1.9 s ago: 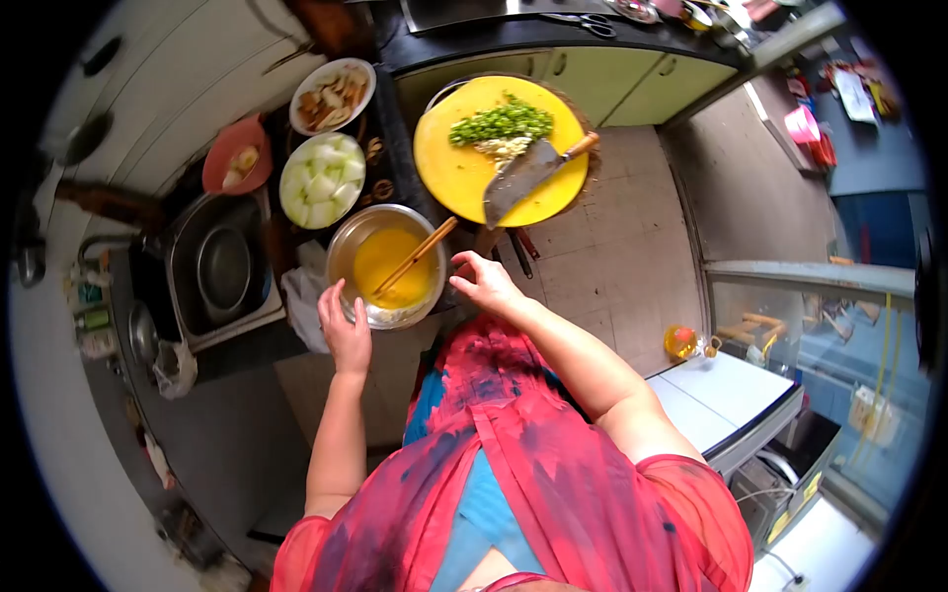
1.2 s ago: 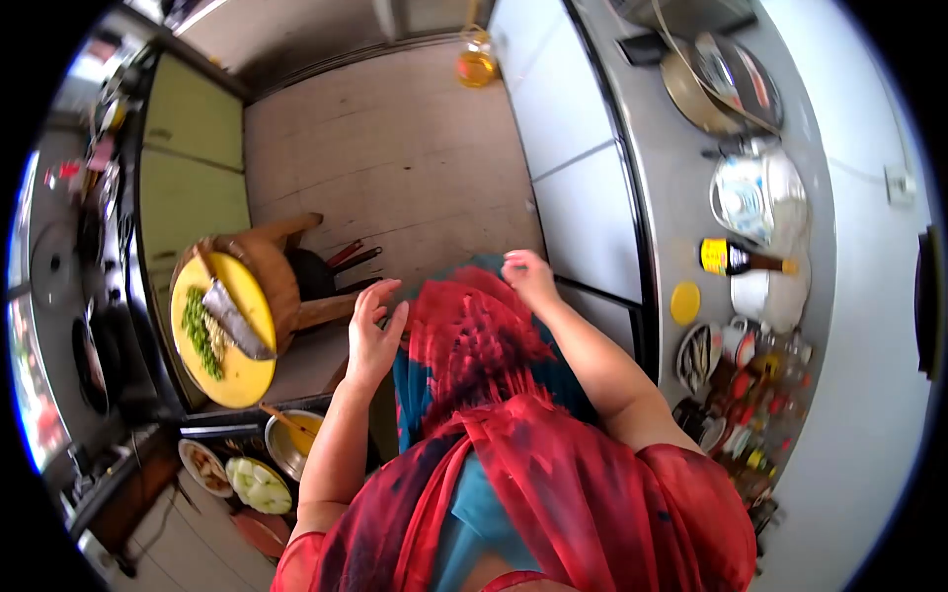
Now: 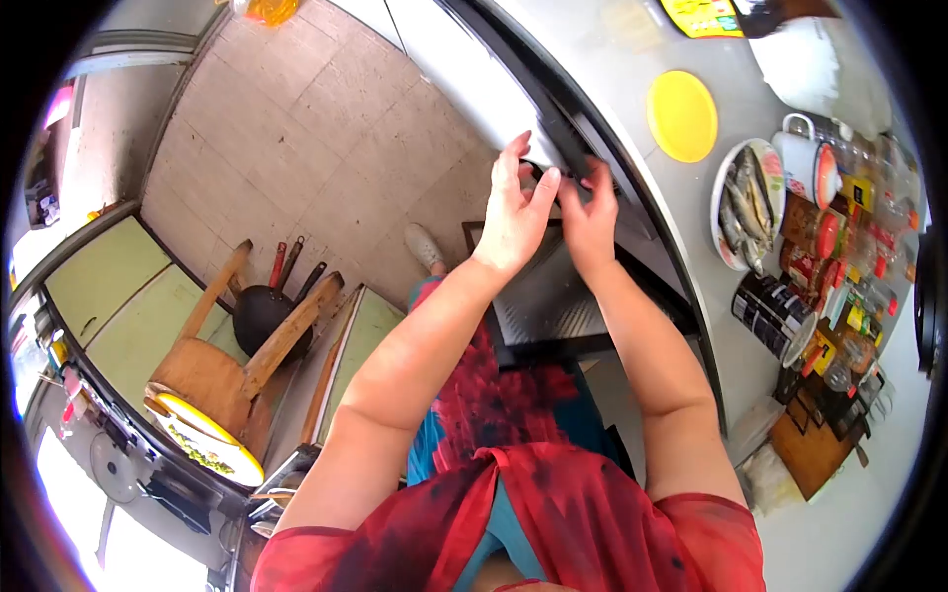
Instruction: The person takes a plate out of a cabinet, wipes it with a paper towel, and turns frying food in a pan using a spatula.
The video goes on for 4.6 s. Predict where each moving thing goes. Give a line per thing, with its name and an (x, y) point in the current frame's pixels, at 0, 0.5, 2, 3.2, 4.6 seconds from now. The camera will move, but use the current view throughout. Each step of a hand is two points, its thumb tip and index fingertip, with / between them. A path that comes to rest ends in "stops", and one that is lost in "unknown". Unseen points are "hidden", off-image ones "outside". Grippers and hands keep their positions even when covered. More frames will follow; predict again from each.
white cabinet door with black edge: (481, 86) (412, 165) (423, 71) outside outside
left hand: (554, 173)/(527, 135) (389, 204)/(354, 173) (379, 210)/(351, 181) unknown
right hand: (564, 181)/(576, 160) (591, 102)/(594, 97) (574, 235)/(566, 228) unknown

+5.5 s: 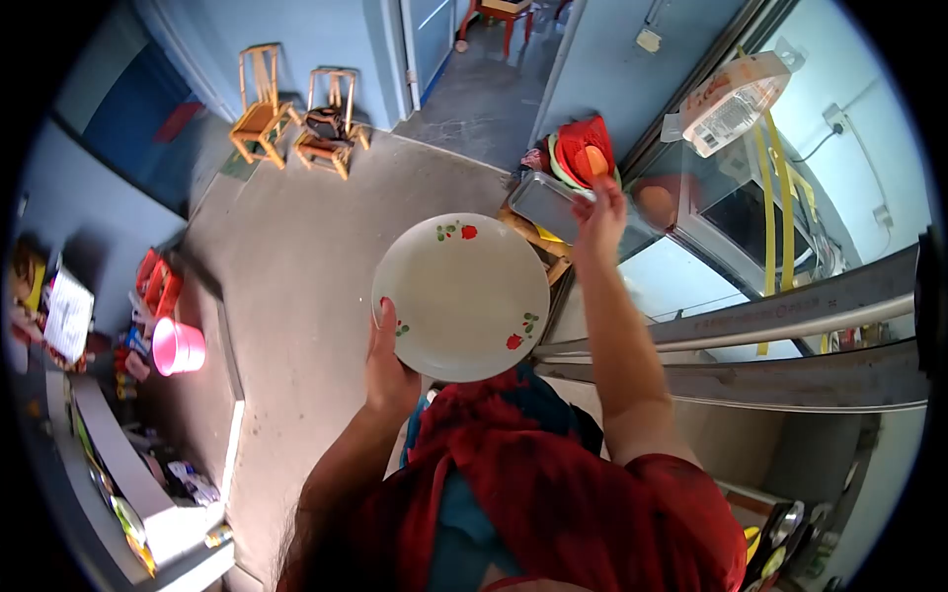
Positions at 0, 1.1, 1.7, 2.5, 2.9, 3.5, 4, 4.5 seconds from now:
white plate with red flowers: (461, 296) (539, 128) (563, 265) (554, 528) (606, 561) outside outside outside
white paper towel: hidden (597, 138) (566, 274) (600, 512) (627, 566) outside outside (728, 589)
left hand: (382, 304)/(403, 286) (510, 96)/(525, 106) (572, 206)/(586, 235) (598, 488)/(589, 504) (642, 533)/(634, 542) (650, 585)/(640, 589) outside (745, 585)/(735, 589)
right hand: (598, 184)/(601, 181) (574, 155)/(584, 145) (583, 273)/(597, 273) (580, 514)/(587, 516) (625, 567)/(634, 575) outside outside (725, 589)/(729, 590)

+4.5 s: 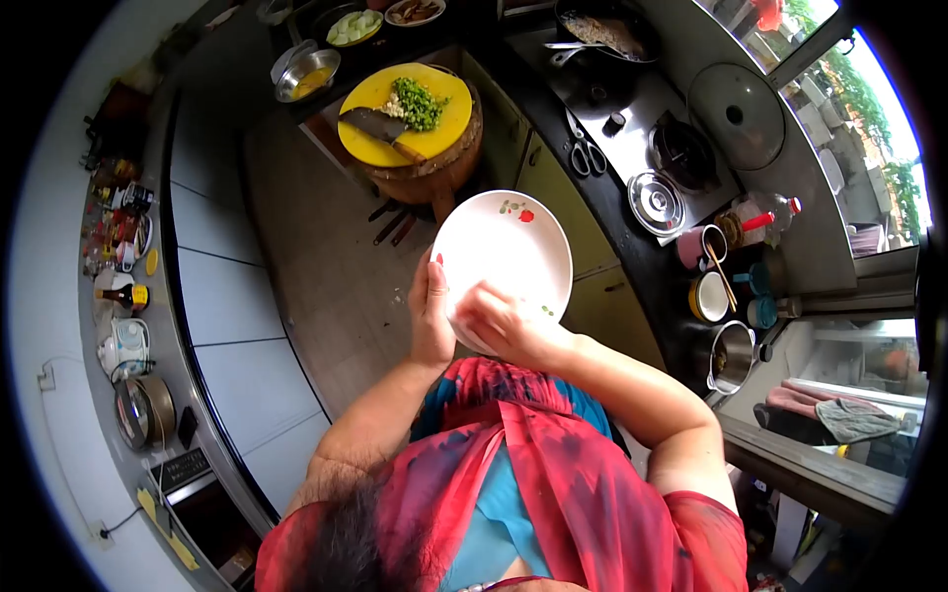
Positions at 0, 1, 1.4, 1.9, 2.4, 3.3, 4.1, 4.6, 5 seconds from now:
white plate with red flowers: (501, 271) (548, 89) (560, 84) (539, 87) (554, 107) (569, 114) (604, 137) (598, 149) (593, 138)
white paper towel: (470, 320) (561, 96) (551, 105) (560, 112) (556, 135) hidden hidden hidden hidden
left hand: (429, 265)/(450, 242) (502, 66)/(518, 75) (516, 59)/(532, 69) (500, 62)/(514, 74) (518, 77)/(530, 90) (530, 78)/(541, 96) (576, 105)/(577, 123) (572, 113)/(575, 126) (569, 100)/(572, 116)
right hand: (475, 325)/(469, 313) (570, 100)/(568, 90) (555, 112)/(553, 105) (560, 120)/(559, 113) (561, 145)/(562, 141) (623, 138)/(624, 133) (642, 172)/(641, 167) (652, 200)/(663, 197) (640, 204)/(658, 192)

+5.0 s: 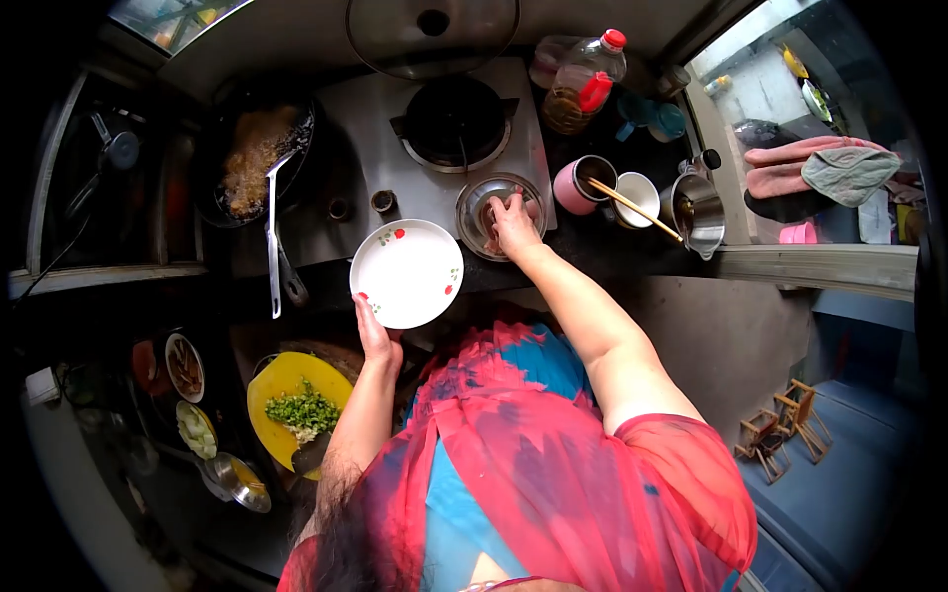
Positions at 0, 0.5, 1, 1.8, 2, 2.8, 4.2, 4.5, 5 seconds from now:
white plate with red flowers: (406, 274) (407, 258) (428, 242) (460, 221) (455, 221) (430, 223) stops
metal spatula: (273, 219) (273, 219) (273, 219) (273, 219) (273, 219) (273, 219) (250, 125) (274, 82) (318, 92)
small steel lid: (498, 216) (507, 231) (586, 144) (638, 144) (633, 147) (627, 151) stops
golden fried food pieces: (258, 157) (258, 157) (258, 157) (258, 157) (258, 157) (258, 157) (253, 163) (268, 156) (283, 158)
left hand: (351, 296)/(367, 282) (350, 283)/(370, 266) (378, 273)/(391, 258) (422, 247)/(429, 252) (419, 253)/(422, 255) (378, 254)/(393, 230) (280, 265)/(293, 274) (279, 266)/(296, 266) (276, 265)/(284, 275)
right hand: (497, 230)/(493, 201) (507, 228)/(504, 210) (600, 146)/(599, 122) (644, 141)/(637, 130) (641, 144)/(634, 135) (402, 265)/(388, 253) (168, 144)/(181, 136) (182, 72)/(198, 65) (307, 53)/(304, 58)

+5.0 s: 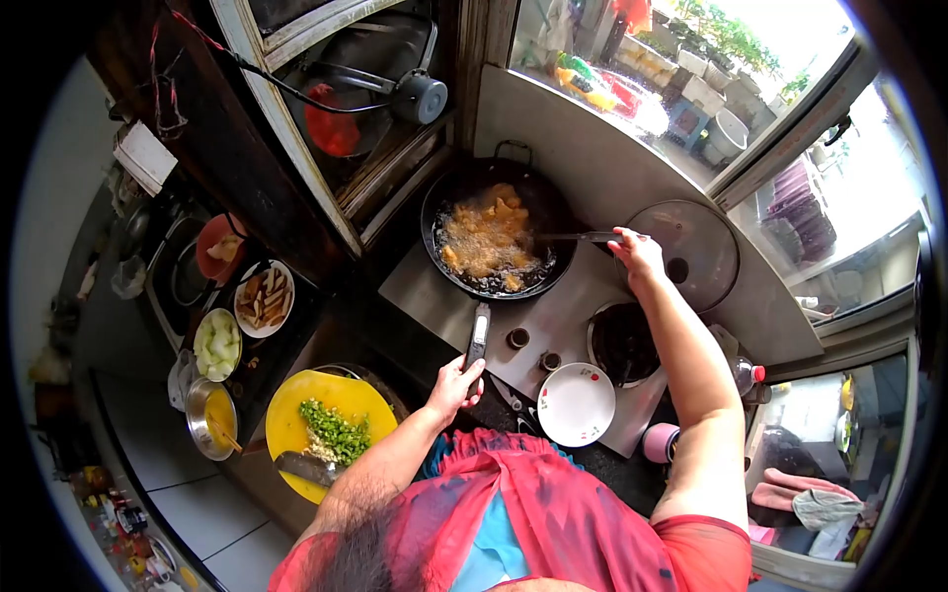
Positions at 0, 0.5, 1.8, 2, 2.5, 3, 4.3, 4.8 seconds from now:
metal spatula: (575, 237) (530, 227) (528, 303) (497, 308) (483, 284) (543, 241) (522, 226) (538, 291)
golden fried food pieces: (487, 235) (476, 231) (491, 251) (490, 245) (498, 233) (494, 240) (493, 246) (494, 253)
right hand: (623, 231)/(616, 229) (567, 238)/(560, 233) (569, 384)/(564, 366) (529, 383)/(520, 367) (490, 358)/(485, 341) (567, 275)/(563, 266) (577, 241)/(570, 235) (578, 358)/(570, 348)

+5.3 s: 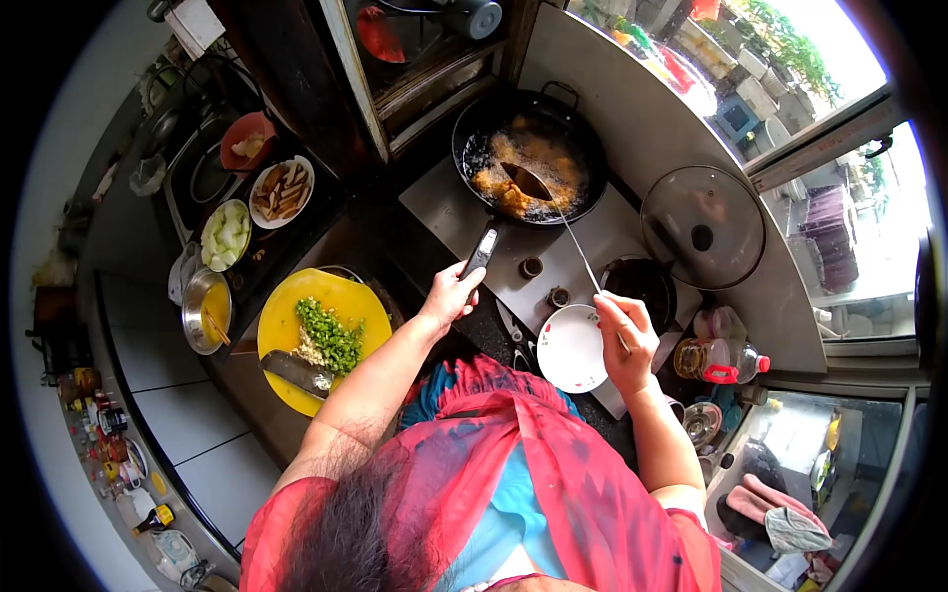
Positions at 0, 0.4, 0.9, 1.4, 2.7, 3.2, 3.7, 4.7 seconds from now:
metal spatula: (570, 234) (568, 228) (570, 211) (558, 217) (541, 209) (562, 149) (543, 149) (534, 163)
golden fried food pieces: (529, 172) (521, 171) (520, 169) (519, 162) (518, 158) (517, 160) (507, 165) (510, 164)
right hand: (603, 313)/(600, 299) (602, 305)/(599, 291) (609, 287)/(606, 272) (595, 291)/(592, 276) (565, 277)/(555, 259) (578, 194)/(570, 179) (566, 191)/(562, 180) (563, 218)/(555, 204)

